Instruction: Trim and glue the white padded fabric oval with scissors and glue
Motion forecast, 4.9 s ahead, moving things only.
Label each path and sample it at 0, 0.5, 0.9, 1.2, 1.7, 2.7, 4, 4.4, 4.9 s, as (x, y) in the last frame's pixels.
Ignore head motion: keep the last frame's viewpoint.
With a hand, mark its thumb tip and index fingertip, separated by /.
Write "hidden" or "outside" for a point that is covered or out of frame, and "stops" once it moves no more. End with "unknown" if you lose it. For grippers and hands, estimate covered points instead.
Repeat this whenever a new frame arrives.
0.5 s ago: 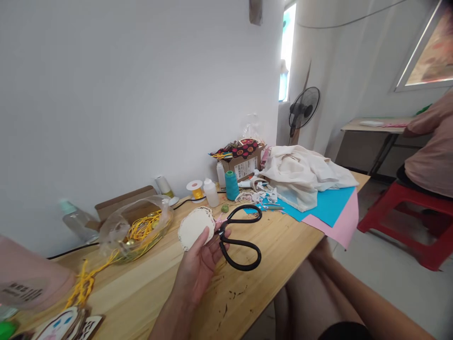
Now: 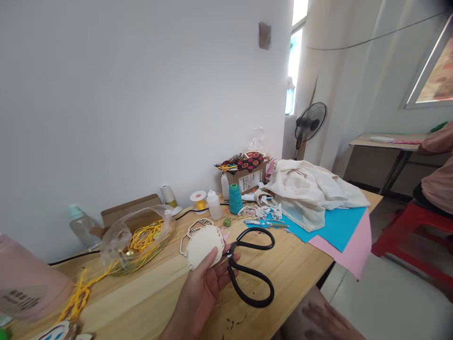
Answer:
white padded fabric oval: (205, 248) (190, 247) (184, 247) (201, 250) (197, 251) hidden (195, 249) (196, 250) (200, 251)
large black-handled scissors: (237, 260) (222, 250) (218, 249) (235, 259) (251, 252) (249, 260) (249, 258) (248, 261) (255, 251)
left hand: (222, 249)/(229, 243) (203, 245)/(209, 237) (201, 244)/(207, 235) (218, 249)/(223, 241) (205, 246)/(218, 252) unknown

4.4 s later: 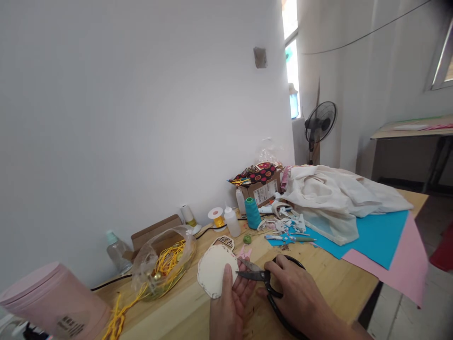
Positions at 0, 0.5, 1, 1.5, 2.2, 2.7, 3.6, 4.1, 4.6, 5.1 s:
white padded fabric oval: (217, 271) (222, 272) (232, 272) stops
large black-handled scissors: (274, 282) (279, 270) (288, 278) (291, 281) stops
left hand: (233, 267)/(234, 257) (238, 268)/(245, 261) (252, 274)/(254, 275) (256, 277)/(259, 292) (251, 276)/(251, 289) (253, 276)/(256, 276) (254, 276)/(257, 271) (252, 276)/(257, 283) (255, 277)/(258, 276) (252, 275)/(257, 298)
right hand: (266, 287)/(266, 277) (271, 271)/(271, 263) (279, 285)/(278, 271) (281, 282)/(279, 275) (283, 290)/(281, 281) (285, 283)/(282, 272) (283, 283)/(281, 273) (281, 289)/(280, 280) (283, 284)/(281, 277) (281, 284)/(280, 277)

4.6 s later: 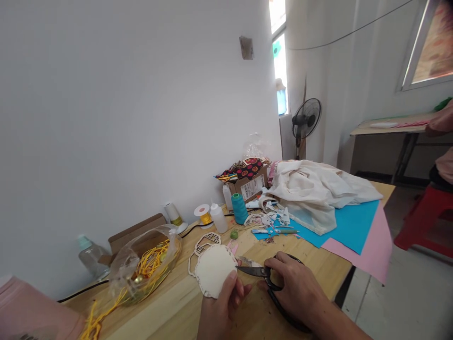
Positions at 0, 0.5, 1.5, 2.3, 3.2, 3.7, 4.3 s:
large black-handled scissors: (274, 278) (274, 276) (273, 263) (272, 275) (273, 275) (278, 263) (275, 266)
left hand: (239, 274)/(242, 272) (236, 273)/(240, 295) (244, 279)/(247, 276) (238, 274)/(235, 288) (242, 275)/(237, 290) (241, 277)/(240, 286) (240, 274)/(244, 272)
right hand: (266, 278)/(265, 271) (265, 278)/(264, 270) (264, 264)/(264, 256) (264, 280)/(265, 270) (263, 278)/(265, 271) (268, 263)/(270, 255) (267, 266)/(268, 261)

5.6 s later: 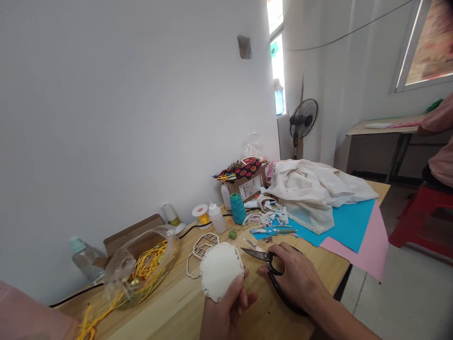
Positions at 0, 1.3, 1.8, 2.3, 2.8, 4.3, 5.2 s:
white padded fabric oval: (222, 271) (222, 272) (233, 269) (243, 248) (236, 253) (237, 255) (234, 257)
large black-handled scissors: (275, 263) (276, 248) (263, 263) (266, 249) (265, 254) (285, 261) (285, 260)
left hand: (241, 274)/(244, 274) (242, 275)/(244, 279) (254, 270)/(258, 280) unknown
right hand: (267, 263)/(268, 257) (267, 246)/(263, 239) (256, 266)/(248, 258) (262, 249)/(253, 236) (259, 254)/(251, 240) (275, 265)/(274, 252) (276, 261)/(275, 252)

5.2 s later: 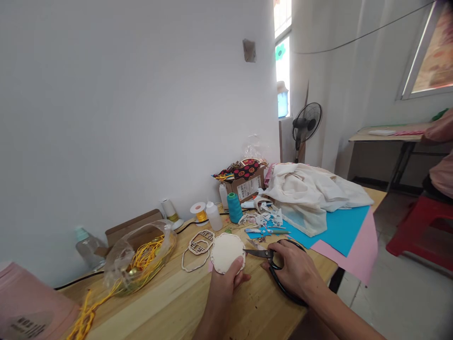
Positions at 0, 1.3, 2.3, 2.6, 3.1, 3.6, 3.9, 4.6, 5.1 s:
left hand: (242, 255)/(237, 253) (241, 256)/(235, 261) (240, 255)/(235, 260) (243, 255)/(238, 260) (239, 254)/(235, 262) (241, 256)/(237, 270) (248, 257)/(245, 264) (238, 251)/(238, 255) (243, 254)/(240, 259)

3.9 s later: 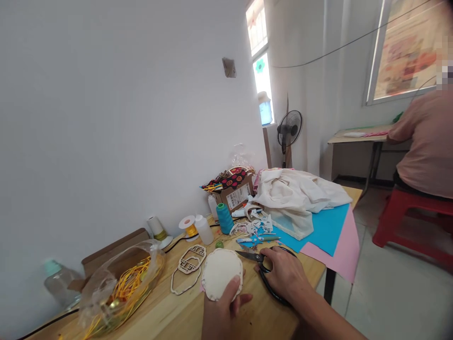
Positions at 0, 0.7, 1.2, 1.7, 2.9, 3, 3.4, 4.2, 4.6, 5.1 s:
white padded fabric oval: (222, 275) (212, 272) (215, 273) (218, 273) (213, 271) (218, 273) (234, 287) (233, 301) (235, 302) (234, 298)
large black-handled scissors: (265, 263) (264, 276) (266, 269) (267, 268) (254, 243) (256, 247) (261, 254) (259, 279) (261, 278) (267, 278)
left hand: (238, 273)/(236, 280) (229, 268)/(229, 271) (234, 270)/(231, 275) (234, 271)/(235, 275) (228, 272)/(229, 270) (232, 275)/(232, 274) (237, 287)/(232, 269) (235, 279)/(232, 271) (234, 274)/(231, 268) (232, 273)/(227, 265)
right hand: (261, 267)/(259, 260) (258, 279)/(255, 270) (260, 271)/(258, 263) (262, 268)/(260, 260) (249, 247)/(240, 235) (244, 251)/(238, 240) (241, 260)/(241, 245) (246, 285)/(240, 270) (247, 280)/(241, 267) (262, 281)/(257, 265)

